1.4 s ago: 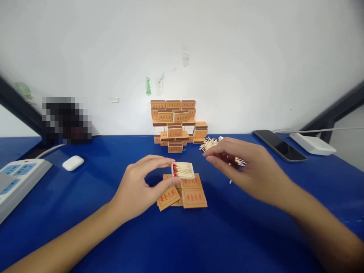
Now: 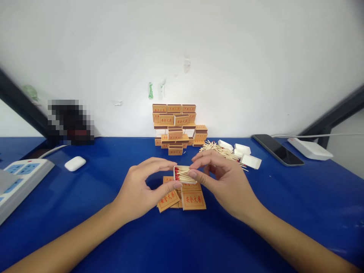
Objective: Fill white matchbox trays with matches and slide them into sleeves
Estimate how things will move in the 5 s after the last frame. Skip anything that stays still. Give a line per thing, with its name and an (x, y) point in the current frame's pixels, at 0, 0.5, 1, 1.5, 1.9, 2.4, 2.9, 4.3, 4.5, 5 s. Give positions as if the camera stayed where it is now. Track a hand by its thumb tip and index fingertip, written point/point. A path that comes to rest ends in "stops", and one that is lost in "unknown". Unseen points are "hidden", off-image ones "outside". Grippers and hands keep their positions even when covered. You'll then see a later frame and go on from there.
white matchbox tray with matches: (185, 174) (182, 171) (178, 163) (181, 170) (182, 169) (181, 170) (182, 170) (190, 178) (189, 178) (186, 174)
small bunch of red-tipped matches: hidden hidden hidden (212, 156) (209, 157) (213, 159) (207, 161) (193, 163) (192, 163) (189, 166)
left hand: (181, 183)/(179, 168) (178, 180)/(176, 167) (174, 171)/(170, 159) (176, 177)/(174, 165) (176, 177)/(174, 165) (176, 178)/(174, 165) (177, 178)/(174, 165) (187, 185)/(183, 170) (187, 185)/(183, 169) (182, 181)/(178, 166)
right hand: (189, 170)/(191, 172) (193, 170)/(191, 173) (217, 154)/(220, 159) (211, 159)/(213, 161) (209, 159)/(214, 164) (209, 159)/(217, 166) (203, 161)/(199, 161) (194, 158)/(194, 159) (195, 158)/(194, 160) (194, 162)/(196, 165)

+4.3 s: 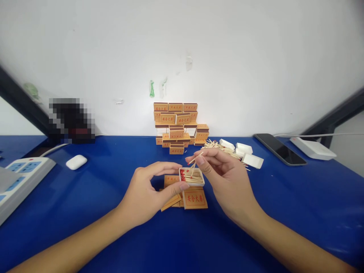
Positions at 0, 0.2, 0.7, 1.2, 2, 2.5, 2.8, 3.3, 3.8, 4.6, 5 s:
white matchbox tray with matches: (192, 177) (191, 177) (187, 173) (187, 172) (189, 176) (189, 176) (188, 176) (187, 176) (189, 180) (188, 177) (177, 164)
small bunch of red-tipped matches: (195, 162) (194, 161) (191, 165) (193, 164) (188, 172) (189, 173) hidden hidden hidden hidden hidden
left hand: (188, 184)/(184, 169) (189, 184)/(185, 168) (184, 180)/(180, 165) (183, 180)/(179, 166) (184, 185)/(182, 170) (184, 185)/(182, 169) (184, 184)/(181, 168) (185, 184)/(182, 169) (186, 189)/(186, 172) (185, 186)/(184, 172) (174, 170)/(170, 160)
right hand: (196, 156)/(196, 158) (197, 156)/(196, 158) (196, 161)/(198, 164) (202, 156)/(201, 160) (194, 167)/(190, 168) (197, 168)/(190, 164) (198, 169)/(195, 171) (196, 174)/(190, 174) (194, 174)/(194, 178) (199, 177)/(188, 178) (226, 153)/(225, 154)

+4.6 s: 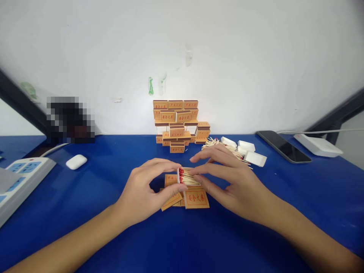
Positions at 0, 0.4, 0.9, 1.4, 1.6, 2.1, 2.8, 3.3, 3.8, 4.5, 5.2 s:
white matchbox tray with matches: (189, 177) (177, 163) (181, 168) (186, 175) (188, 176) (183, 168) (180, 167) (179, 168) (180, 169) (181, 169) (186, 175)
red-tipped match: hidden (216, 162) (217, 162) (209, 155) (192, 167) hidden hidden hidden hidden hidden hidden
few red-tipped matches: hidden hidden hidden hidden hidden hidden (222, 159) (219, 158) (218, 158) (216, 155) (201, 158)
left hand: (186, 185)/(184, 171) (174, 170)/(170, 159) (177, 175)/(175, 163) (182, 182)/(180, 167) (184, 184)/(182, 169) (179, 176)/(176, 163) (175, 172)/(173, 160) (176, 174)/(174, 161) (177, 176)/(175, 163) (178, 177)/(175, 163) (183, 182)/(181, 167)
right hand: (200, 176)/(189, 177) (227, 152)/(227, 152) (213, 159)/(219, 163) (206, 157)/(200, 155) (199, 163)/(199, 164) (215, 146)/(215, 154) (221, 158)/(225, 161) (218, 153)/(223, 159) (220, 157)/(218, 162) (218, 153)/(211, 157) (204, 155)/(202, 154)

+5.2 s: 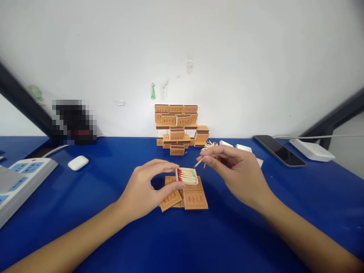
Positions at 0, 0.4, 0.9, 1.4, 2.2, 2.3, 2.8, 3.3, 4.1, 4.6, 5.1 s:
white matchbox tray with matches: (187, 177) (189, 177) (187, 171) (184, 170) (188, 177) (188, 177) (187, 177) (187, 175) (183, 170) (237, 132) (232, 137)
few red-tipped matches: (200, 161) (191, 164) (187, 168) hidden hidden hidden hidden hidden hidden hidden hidden
left hand: (183, 184)/(181, 168) (184, 184)/(182, 169) (182, 180)/(177, 165) (180, 178)/(176, 164) (184, 185)/(182, 170) (184, 185)/(182, 170) (184, 186)/(183, 171) (183, 183)/(181, 170) (178, 179)/(175, 162) (191, 143)/(190, 140) (209, 135)/(209, 135)
right hand: (203, 157)/(201, 157) (198, 161)/(200, 164) (193, 164)/(194, 169) (196, 168)/(188, 166) (195, 173)/(190, 175) (195, 174)/(190, 176) (194, 176)/(192, 178) (195, 175)/(190, 174) (190, 179)/(190, 167) (240, 139)/(241, 136) (236, 142)/(240, 138)

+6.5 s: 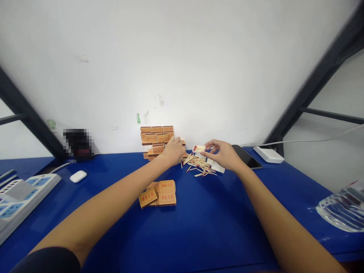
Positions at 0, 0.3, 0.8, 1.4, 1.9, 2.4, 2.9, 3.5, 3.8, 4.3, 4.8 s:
white matchbox tray with matches: (200, 149) (191, 149) (163, 169) (163, 176) (160, 186) (159, 192) hidden hidden hidden hidden hidden
orange matchbox sleeve: (182, 143) (171, 159) (151, 175) (151, 178) (156, 185) (158, 191) (152, 180) (151, 185) stops
left hand: (184, 157)/(182, 152) (171, 165)/(169, 155) (151, 182)/(149, 169) (152, 184)/(150, 172) (155, 192)/(157, 174) (161, 201)/(161, 180) (151, 180)/(149, 181) (152, 185)/(155, 179) (149, 192)/(151, 177) (147, 204)/(153, 183) (149, 209)/(152, 188)
right hand: (200, 152)/(205, 148) (193, 156)/(196, 148) (166, 176)/(169, 165) (166, 183)/(168, 173) (155, 195)/(156, 182) (152, 207)/(154, 179) (166, 175)/(166, 170) (172, 173)/(172, 176) (171, 178)/(171, 176) (168, 204)/(167, 180) (166, 208)/(166, 186)

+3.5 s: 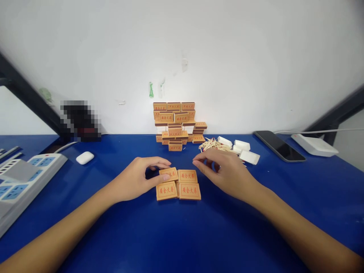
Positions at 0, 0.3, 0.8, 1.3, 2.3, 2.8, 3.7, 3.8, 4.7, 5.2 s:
empty white matchbox tray: hidden hidden hidden hidden hidden (238, 148) (184, 156) (181, 160) (183, 158) (183, 158)
left hand: (171, 175)/(173, 167) (168, 184)/(169, 165) (167, 198)/(170, 171) (168, 203)/(170, 178) (169, 191)/(166, 160) (151, 154)/(154, 157) (161, 158)/(161, 160) (161, 157)/(161, 160) (171, 149)/(168, 151) (170, 150)/(168, 153)
right hand: (198, 162)/(196, 166) (195, 168)/(194, 166) (193, 201)/(187, 169) (190, 206)/(187, 177) (192, 206)/(185, 161) (232, 136)/(230, 139) (191, 156)/(190, 160) (186, 159)/(185, 162) (224, 145)/(222, 148) (229, 139)/(230, 144)

